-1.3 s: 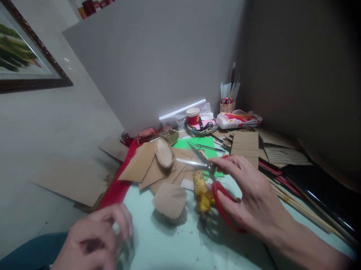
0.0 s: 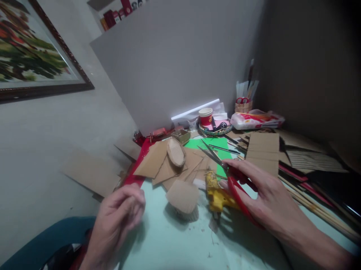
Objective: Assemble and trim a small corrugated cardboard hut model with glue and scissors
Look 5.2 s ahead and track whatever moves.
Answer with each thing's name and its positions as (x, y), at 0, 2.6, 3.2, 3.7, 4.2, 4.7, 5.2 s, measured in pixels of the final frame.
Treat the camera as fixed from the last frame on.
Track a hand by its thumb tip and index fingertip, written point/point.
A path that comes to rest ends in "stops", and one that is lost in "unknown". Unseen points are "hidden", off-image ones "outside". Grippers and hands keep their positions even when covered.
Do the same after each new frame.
red-handled scissors: (229, 175) (223, 179) (225, 181) (224, 182) (222, 183) (221, 184) (220, 185)
right hand: (227, 178)/(219, 167) (218, 182)/(212, 172) (223, 184)/(213, 176) (224, 185)/(213, 173) (224, 186)/(212, 174) (223, 188)/(211, 178) (219, 188)/(210, 178)

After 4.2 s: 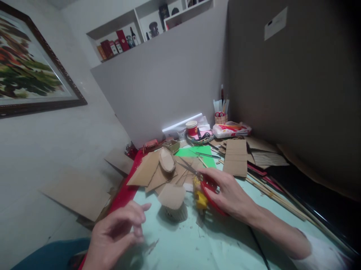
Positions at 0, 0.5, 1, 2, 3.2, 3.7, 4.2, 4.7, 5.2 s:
red-handled scissors: (202, 181) (201, 182) (201, 182) (208, 172) (209, 173) (203, 177) (204, 182) (201, 186) (199, 192)
corrugated cardboard hut model: (173, 202) (173, 202) (173, 202) (167, 183) (184, 187) (185, 205) (171, 197) (170, 200) (170, 205)
left hand: (142, 227)/(138, 227) (143, 214)/(134, 224) (126, 218)/(122, 247) (165, 180)/(164, 167) (171, 176)/(178, 170) (187, 197)/(186, 175) (169, 178)/(179, 173) (168, 177)/(178, 173) (169, 177)/(186, 182)
right hand: (203, 183)/(195, 175) (202, 184)/(195, 178) (200, 184)/(194, 178) (199, 181)/(197, 170) (199, 174)/(197, 173) (194, 181)/(193, 175) (198, 195)/(197, 178) (195, 203)/(191, 186) (200, 200)/(195, 194)

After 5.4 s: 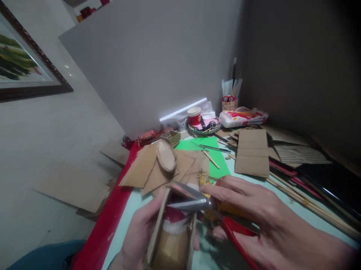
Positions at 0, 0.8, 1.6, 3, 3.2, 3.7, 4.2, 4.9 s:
red-handled scissors: (217, 209) (221, 209) (221, 211) (222, 212) (223, 214) (234, 187) (229, 190) (226, 189)
corrugated cardboard hut model: (173, 231) (177, 230) (184, 238) (189, 239) (189, 238) (187, 233) (186, 210) (179, 199)
left hand: (169, 186)/(192, 190) (171, 187)/(194, 206) (179, 191)/(193, 198) (186, 199)/(197, 198) (184, 196)/(206, 208) (176, 202)/(190, 190) (172, 208)/(169, 172) (168, 190)/(165, 176)
right hand: (220, 221)/(208, 214) (228, 209)/(209, 210) (211, 221)/(206, 212) (229, 215)/(215, 217) (224, 216)/(219, 225) (219, 185)/(219, 189) (223, 193)/(209, 188) (205, 215)/(208, 181)

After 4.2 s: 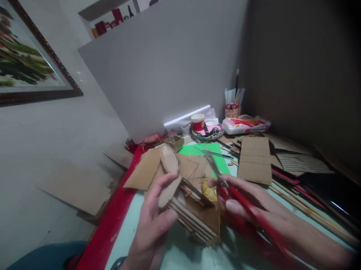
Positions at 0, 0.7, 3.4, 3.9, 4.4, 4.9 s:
red-handled scissors: (231, 194) (229, 193) (223, 210) (234, 200) (217, 212) (218, 210)
corrugated cardboard hut model: (191, 210) (183, 200) hidden (179, 222) stops
left hand: (179, 207)/(175, 175) (174, 191)/(170, 178) unknown
right hand: (226, 195)/(212, 191) (209, 216)/(211, 185) (216, 219)/(204, 187) (219, 204)/(215, 188) (218, 230)/(211, 215) (224, 223)/(220, 220)

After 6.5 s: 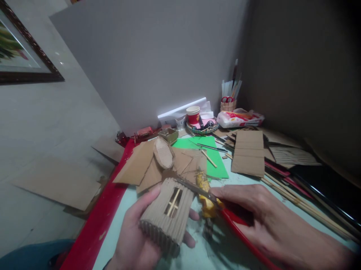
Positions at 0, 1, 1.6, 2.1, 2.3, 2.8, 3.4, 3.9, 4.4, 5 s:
red-handled scissors: (221, 207) (220, 212) (220, 209) (221, 215) (223, 217) (219, 210) (220, 200) (247, 175) (227, 207) (220, 205)
corrugated cardboard hut model: (168, 213) (169, 218) (171, 213) (168, 215) (165, 213) (161, 215) (164, 216) (157, 208) (160, 207) (171, 216)
left hand: (163, 185)/(185, 189) (165, 188)/(186, 191) (169, 189)/(176, 186) (166, 189)/(169, 187) (166, 191)/(165, 181) (161, 188)/(166, 179) (162, 190)/(164, 178) (155, 185)/(157, 180) (156, 182)/(171, 183) (166, 188)/(172, 182)
right hand: (216, 208)/(226, 224) (215, 210)/(218, 229) (202, 223)/(222, 223) (208, 210)/(220, 231) (210, 213)/(224, 236) (208, 222)/(224, 229) (211, 219)/(217, 210) (226, 181)/(229, 179) (211, 227)/(227, 222) (207, 226)/(221, 218)

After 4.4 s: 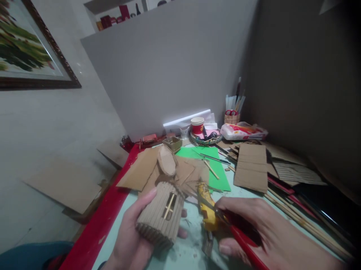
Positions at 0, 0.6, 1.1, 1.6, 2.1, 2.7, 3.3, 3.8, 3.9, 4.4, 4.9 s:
red-handled scissors: (227, 219) (221, 217) (219, 219) (220, 227) (223, 230) (224, 229) (227, 233) (224, 232) (222, 229) (222, 224) (223, 234)
corrugated cardboard hut model: (162, 214) (172, 223) (174, 225) (188, 240) (183, 240) (177, 238) (174, 237) (169, 231) (168, 228) (173, 230) (177, 242)
left hand: (159, 189)/(174, 190) (169, 194)/(174, 190) (172, 197)/(174, 189) (186, 206)/(189, 192) (185, 207)/(185, 193) (178, 205)/(179, 196) (181, 206)/(181, 197) (180, 206)/(173, 192) (179, 207)/(172, 191) (167, 196)/(166, 181) (180, 208)/(181, 203)
right hand: (210, 238)/(227, 235) (207, 238)/(221, 230) (203, 238)/(216, 227) (205, 240)/(216, 231) (209, 238)/(225, 249) (212, 231)/(225, 244) (220, 237)/(228, 255) (216, 232)/(222, 248) (209, 234)/(226, 246) (231, 226)/(216, 222) (216, 242)/(216, 232)

